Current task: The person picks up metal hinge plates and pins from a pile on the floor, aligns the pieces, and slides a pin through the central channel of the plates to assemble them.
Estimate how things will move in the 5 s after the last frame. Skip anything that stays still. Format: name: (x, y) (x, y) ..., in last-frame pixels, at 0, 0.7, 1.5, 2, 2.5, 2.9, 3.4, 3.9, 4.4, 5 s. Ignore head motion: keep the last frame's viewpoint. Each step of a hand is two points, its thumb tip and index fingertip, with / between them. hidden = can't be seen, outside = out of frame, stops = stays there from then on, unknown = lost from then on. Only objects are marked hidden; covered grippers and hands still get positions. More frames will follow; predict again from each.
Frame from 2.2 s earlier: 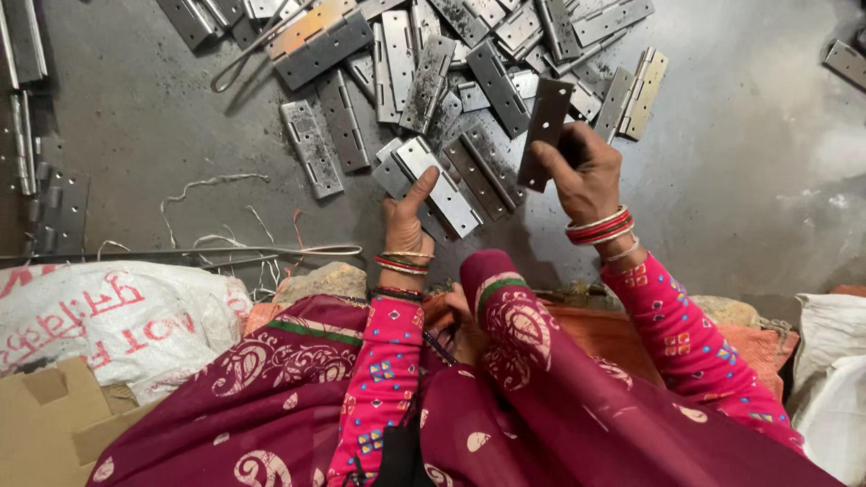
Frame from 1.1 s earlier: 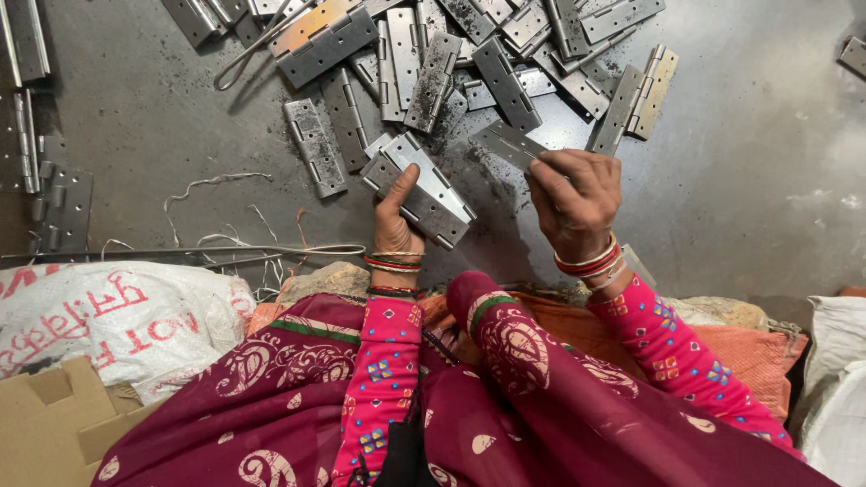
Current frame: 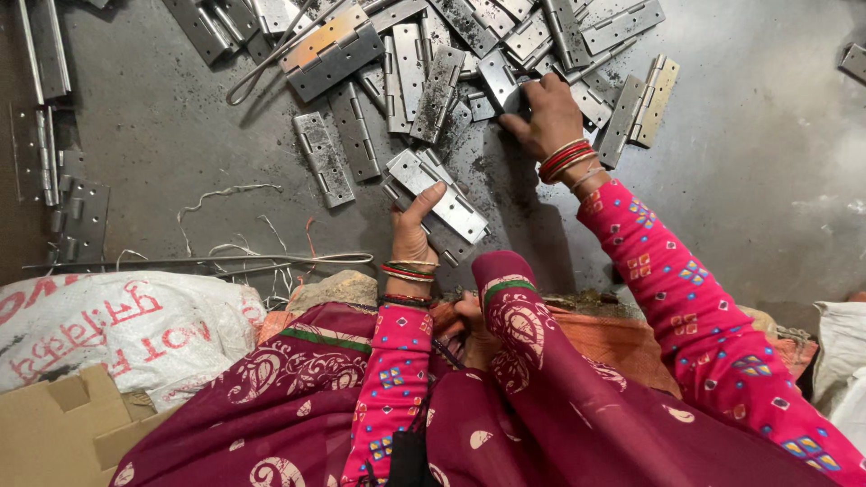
stack of steel hinges: (436, 206) (429, 205) (435, 198) (602, 191) hidden hidden hidden hidden hidden hidden
dark folded steel hinge: (502, 84) (543, 120) (455, 181) hidden hidden hidden hidden hidden hidden hidden
grey steel hinge: (620, 122) (620, 122) (620, 122) (620, 122) (620, 122) (616, 121) (609, 145) (466, 205) (447, 212) (456, 202)
brass-tinted hinge: (654, 100) (654, 100) (654, 100) (654, 100) (654, 100) (654, 100) (654, 100) (654, 100) (635, 98) (515, 174)
left hand: (438, 188)/(423, 169) (427, 184)/(413, 167) (420, 185)/(432, 168) (645, 234)/(588, 172) (548, 247)/(536, 197) (468, 232)/(450, 199) (479, 210)/(465, 180) (443, 193)/(441, 191) (432, 198)/(444, 189) (461, 198)/(457, 183)
right hand: (507, 121)/(529, 97) (546, 139)/(547, 127) (439, 230)/(452, 164) (604, 208)/(576, 196) (821, 60)/(803, 76) (582, 135)/(603, 133) (598, 151)/(607, 138) (562, 128)/(565, 127) (625, 112)/(652, 102) (518, 182)/(518, 179)

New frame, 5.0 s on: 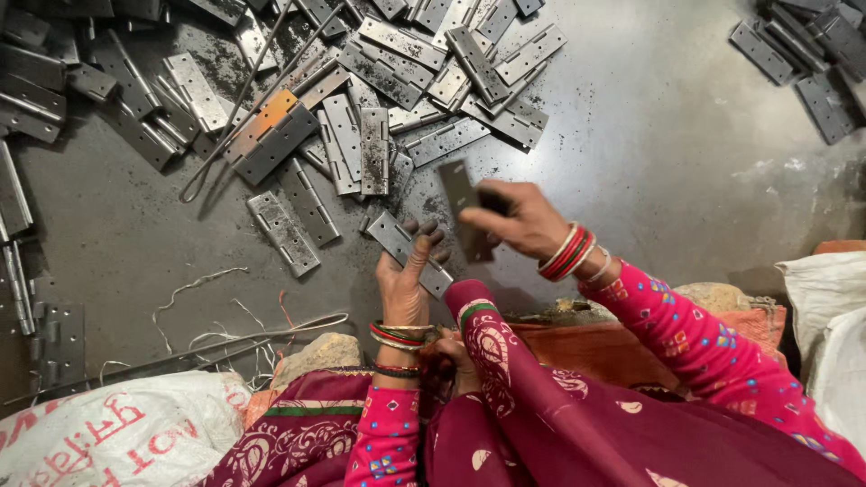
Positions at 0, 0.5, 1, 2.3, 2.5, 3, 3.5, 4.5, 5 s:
brass-tinted hinge: (464, 210) (401, 250) (398, 264) (400, 262) hidden hidden hidden hidden hidden
folded steel hinge: (476, 65) (470, 57) (463, 83) (478, 169) (430, 233) (387, 253) (401, 244) hidden hidden
bluish steel hinge: (447, 141) (447, 141) (447, 141) (447, 141) (447, 141) (452, 164) (473, 153) (418, 247) (409, 246)
silver steel hinge: (530, 54) (530, 54) (530, 54) (530, 54) (530, 54) (530, 54) (530, 54) (519, 74) (527, 132)
left hand: (422, 240)/(418, 226) (402, 241)/(400, 232) (404, 237)/(406, 229) (402, 231)/(412, 227) (414, 241)/(420, 230) (385, 256)/(401, 229) (388, 239)/(401, 219) (391, 247)/(425, 229) (406, 243)/(413, 231)
right hand: (473, 214)/(474, 210) (463, 75)/(493, 61) (472, 110)/(493, 82) (470, 190)/(470, 170) (435, 192)/(434, 173) (460, 161)/(463, 145) (484, 164)/(481, 138) (546, 94)/(540, 69) (542, 129)/(546, 121)

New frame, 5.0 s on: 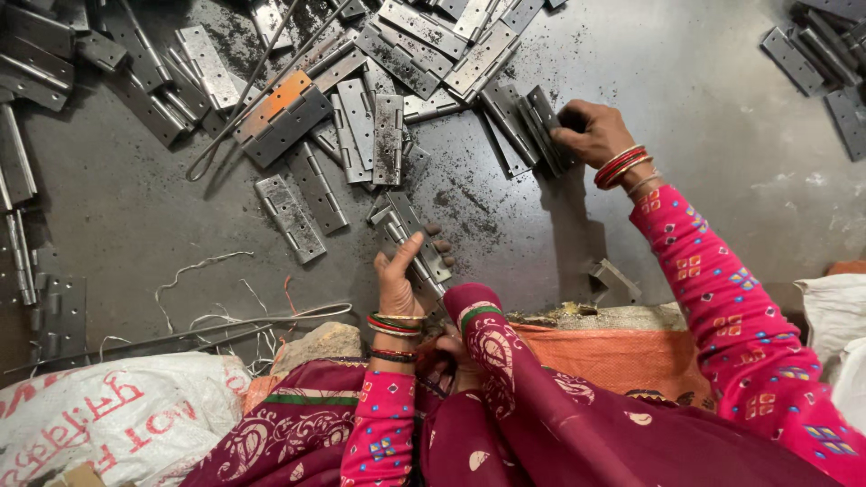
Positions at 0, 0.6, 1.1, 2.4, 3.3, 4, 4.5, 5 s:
silver steel hinge: (545, 129) (455, 216) (402, 254) hidden hidden hidden hidden hidden
steel hinge: (511, 122) (511, 122) (499, 112) (399, 244) (400, 249) (376, 256) (375, 245) (402, 242)
dark steel hinge: (502, 143) (502, 143) hidden (505, 111) (496, 158) (528, 221) hidden hidden
left hand: (416, 235)/(422, 224) (411, 241)/(432, 214) (426, 240)/(422, 219) (406, 237)/(404, 216) (406, 238)/(412, 216) (364, 233)/(370, 221) (359, 231)/(369, 220) (397, 243)/(392, 225)
right hand: (560, 127)/(564, 119) (481, 202)/(475, 189) (503, 140)/(528, 116) (502, 139)/(526, 127) (515, 158)/(520, 154) (551, 172)/(546, 173) outside (403, 292)/(393, 259)

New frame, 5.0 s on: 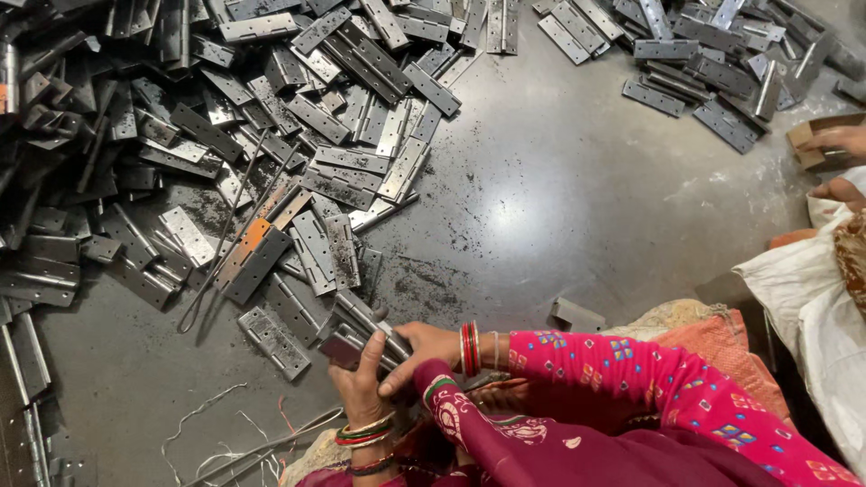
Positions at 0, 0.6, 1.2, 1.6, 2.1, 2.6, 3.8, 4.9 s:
grimy steel hinge: (342, 250) (342, 250) (342, 250) (339, 231) (371, 254) (340, 318) (315, 352) hidden
dark dusty hinge: hidden hidden (366, 280) (354, 296) (359, 296) (353, 327) hidden hidden
shiny folded hinge: hidden hidden hidden hidden hidden hidden (420, 284) (363, 354)
left hand: (375, 339)/(370, 324) (377, 330)/(367, 313) (374, 328)/(355, 320) (378, 322)/(358, 317) (368, 318)/(349, 312) (344, 319)/(344, 309) (331, 324)/(322, 326) (347, 328)/(351, 326)
right hand: (390, 384)/(378, 355) (646, 41)/(639, 57) (394, 254)/(405, 235) (351, 252)/(363, 216) (412, 249)/(403, 236) (392, 291)/(377, 280) (434, 285)/(430, 278) (455, 213)/(466, 197)

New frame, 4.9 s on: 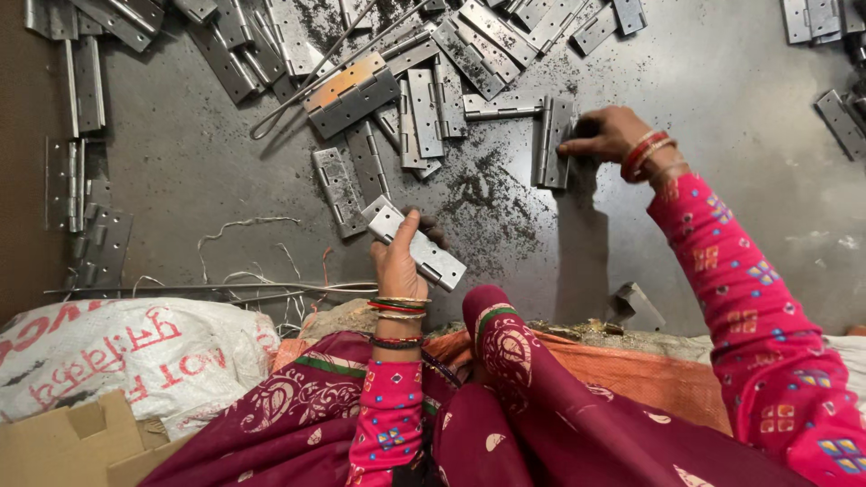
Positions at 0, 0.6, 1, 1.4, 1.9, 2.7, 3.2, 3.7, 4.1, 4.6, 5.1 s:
steel hinge: (556, 141) (557, 147) (584, 143) (583, 153) (443, 250) (427, 245) (428, 243) hidden hidden hidden hidden
steel hinge: hidden hidden (554, 145) (554, 145) (554, 145) (555, 139) (552, 161) (428, 238) stops
dusty steel hinge: (503, 106) (503, 106) (503, 106) (503, 106) (503, 106) (503, 106) (503, 106) (494, 104) (497, 145) (523, 151) (504, 163)
left hand: (413, 214)/(416, 214) (419, 218)/(419, 220) (421, 216)/(420, 216) (426, 215)/(426, 212) (447, 220)/(439, 218) (429, 215)/(430, 220) (430, 214)/(428, 216) (438, 218)/(426, 209) (434, 219)/(422, 211) (437, 225)/(429, 216) (435, 222)/(429, 214)
right hand: (559, 150)/(575, 138) (541, 164)/(575, 154) (592, 150)/(602, 146) (597, 157)/(601, 156) (488, 197)/(493, 185) (552, 154)/(580, 145) (550, 160)/(557, 153) (496, 126)/(506, 100) (521, 149)/(524, 134) (522, 174)/(539, 142) (516, 168)/(527, 157)

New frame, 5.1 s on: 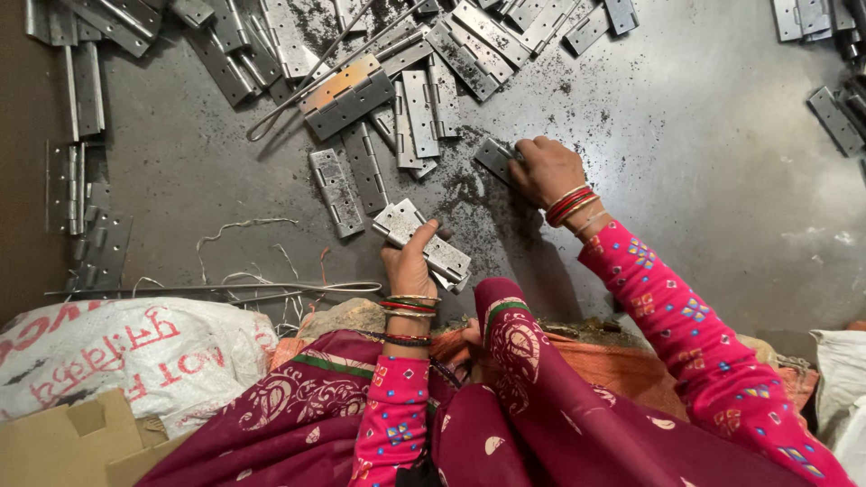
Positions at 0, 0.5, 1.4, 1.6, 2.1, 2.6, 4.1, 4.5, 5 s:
dusty steel hinge: (501, 164) (516, 154) (423, 239) (424, 241) (426, 239) (427, 239) hidden hidden hidden
grey steel hinge: (442, 97) (442, 97) (447, 87) (455, 94) (457, 111) (453, 97) (436, 237) (436, 239) hidden
open steel hinge: (463, 60) (463, 60) (463, 60) (463, 60) (463, 60) (463, 60) (497, 50) (536, 122) (433, 233)
left hand: (432, 223)/(426, 215) (434, 222)/(431, 214) (430, 219)/(426, 212) (431, 218)/(424, 212) (432, 218)/(431, 214) (432, 218)/(432, 214) (431, 218)/(429, 210) (434, 215)/(432, 209) (395, 220)/(416, 206)
right hand: (512, 169)/(523, 158) (530, 154)/(531, 144) (437, 112)/(470, 98) (448, 126)/(483, 99) (454, 144)/(485, 120) (463, 126)/(474, 113) (542, 47)/(544, 58) (565, 109)/(579, 85) (501, 252)/(482, 235)

